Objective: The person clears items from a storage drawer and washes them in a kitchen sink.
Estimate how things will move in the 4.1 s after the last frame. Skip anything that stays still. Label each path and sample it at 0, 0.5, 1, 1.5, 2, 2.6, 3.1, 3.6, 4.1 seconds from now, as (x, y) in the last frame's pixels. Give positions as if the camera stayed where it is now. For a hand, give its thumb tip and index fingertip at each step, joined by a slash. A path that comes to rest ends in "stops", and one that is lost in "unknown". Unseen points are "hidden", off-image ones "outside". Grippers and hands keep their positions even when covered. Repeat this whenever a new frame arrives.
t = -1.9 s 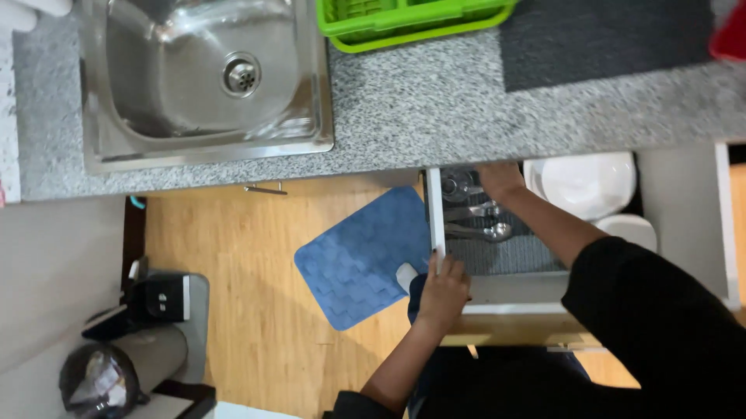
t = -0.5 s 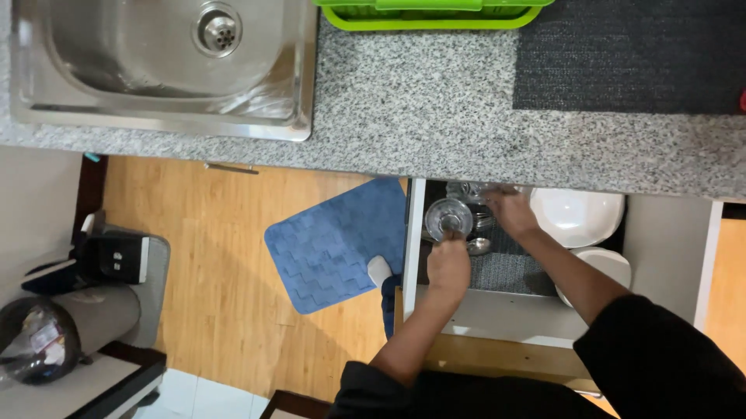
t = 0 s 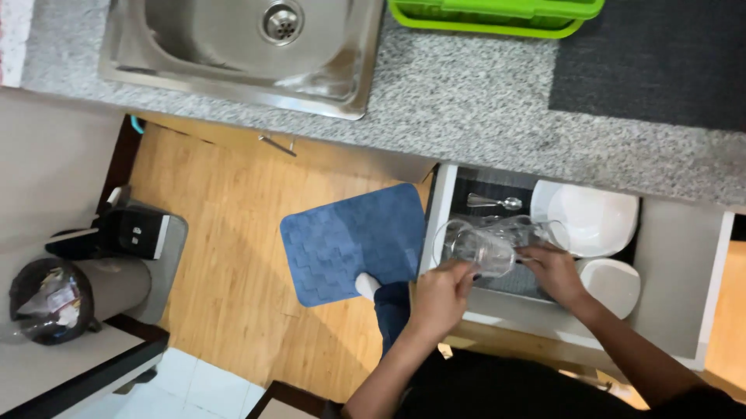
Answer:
clear glass mug: (472, 247) (323, 273) (128, 279) outside outside outside outside outside outside
clear glass mug: (504, 233) (507, 270) (345, 229) (181, 103) outside outside outside outside outside
clear glass mug: (544, 237) (560, 277) (397, 225) (226, 77) outside outside outside outside outside
left hand: (468, 276)/(479, 263) (320, 303)/(324, 307) (127, 312)/(146, 298) outside/(13, 159) outside outside outside outside outside
right hand: (523, 258)/(518, 250) (530, 320)/(537, 306) (380, 267)/(371, 268) (212, 124)/(217, 119) outside outside outside outside outside

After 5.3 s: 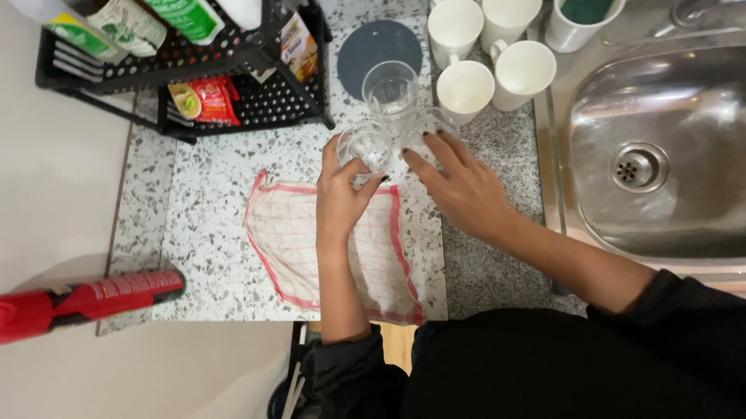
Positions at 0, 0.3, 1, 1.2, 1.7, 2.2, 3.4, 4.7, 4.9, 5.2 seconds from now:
left hand: (382, 173)/(369, 174) (403, 190)/(352, 153) outside outside outside outside outside outside outside outside
right hand: (426, 167)/(402, 146) (465, 227)/(448, 211) outside/(715, 418) outside outside outside outside outside outside outside

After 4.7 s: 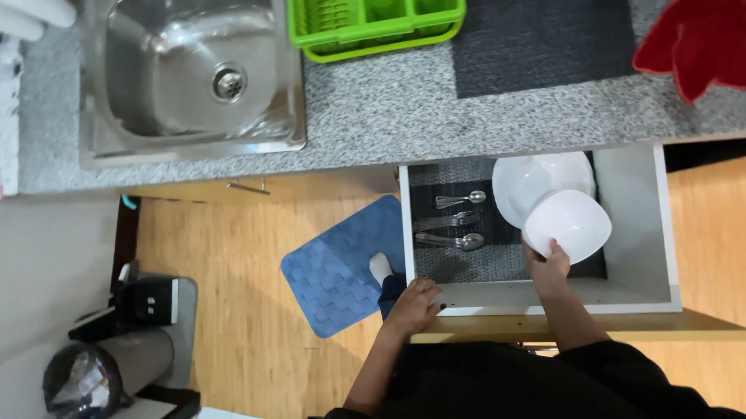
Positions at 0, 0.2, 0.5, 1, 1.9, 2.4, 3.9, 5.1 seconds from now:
stack of white bowls: (567, 226) (547, 226) (525, 250) (362, 285) (50, 162) (16, 103) outside outside
left hand: (443, 303)/(442, 291) (443, 300)/(442, 286) (437, 296)/(434, 272) (284, 327)/(289, 261) outside outside outside (238, 357)/(254, 352)
right hand: (557, 241)/(551, 251) (542, 236)/(541, 241) (517, 255)/(514, 259) (383, 303)/(395, 290) (88, 168)/(108, 163) (41, 110)/(75, 106) (68, 166)/(73, 152) (280, 349)/(283, 337)

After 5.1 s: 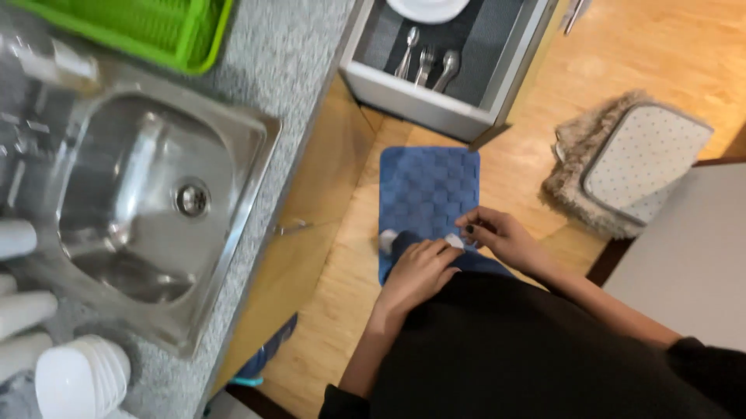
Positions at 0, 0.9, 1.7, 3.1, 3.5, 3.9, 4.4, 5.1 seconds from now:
stack of white plates: (428, 7) (428, 7) (437, 20) (454, 1) outside outside outside (440, 230)
left hand: (457, 270)/(460, 253) (503, 113)/(491, 123) (432, 6)/(404, 27) outside/(403, 12) outside outside outside/(460, 3) (462, 311)/(450, 331)
right hand: (469, 229)/(459, 224) outside outside outside outside outside outside (462, 186)/(447, 161)

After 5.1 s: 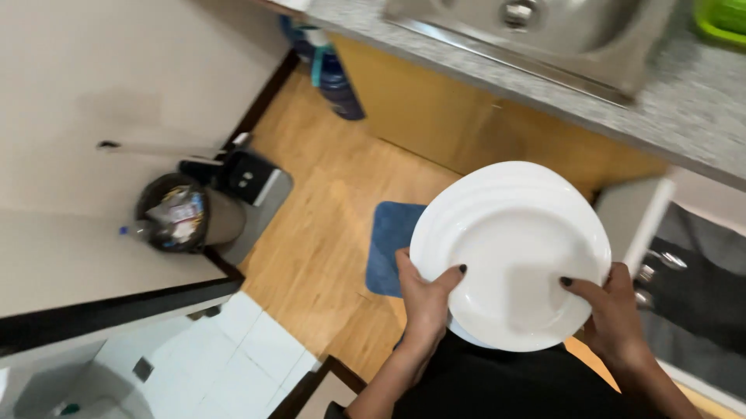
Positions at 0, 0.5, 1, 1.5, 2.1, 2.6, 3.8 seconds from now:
stack of white plates: (511, 256) (319, 97) outside outside outside outside outside
left hand: (459, 267)/(425, 255) (332, 155)/(302, 152) (251, 12)/(229, 19) outside outside outside (381, 38)/(394, 9)
right hand: (567, 281)/(589, 269) (411, 153)/(431, 140) (316, 0)/(350, 1) outside outside outside (386, 184)/(395, 182)

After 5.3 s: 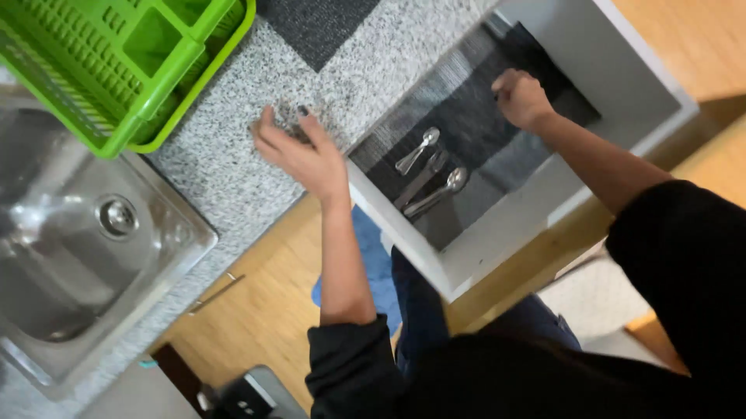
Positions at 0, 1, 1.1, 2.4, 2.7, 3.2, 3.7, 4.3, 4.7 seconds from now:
left hand: (300, 116)/(271, 109) (314, 62)/(288, 68) (313, 62)/(288, 68) (312, 73)/(283, 79) (311, 80)/(281, 86) stops
right hand: (509, 95)/(495, 90) (467, 66)/(466, 45) (467, 65)/(466, 43) (429, 154)/(413, 146) (434, 157)/(413, 151) (429, 152)/(419, 151) (425, 179)/(416, 168) (428, 173)/(419, 174) (428, 173)/(421, 174)

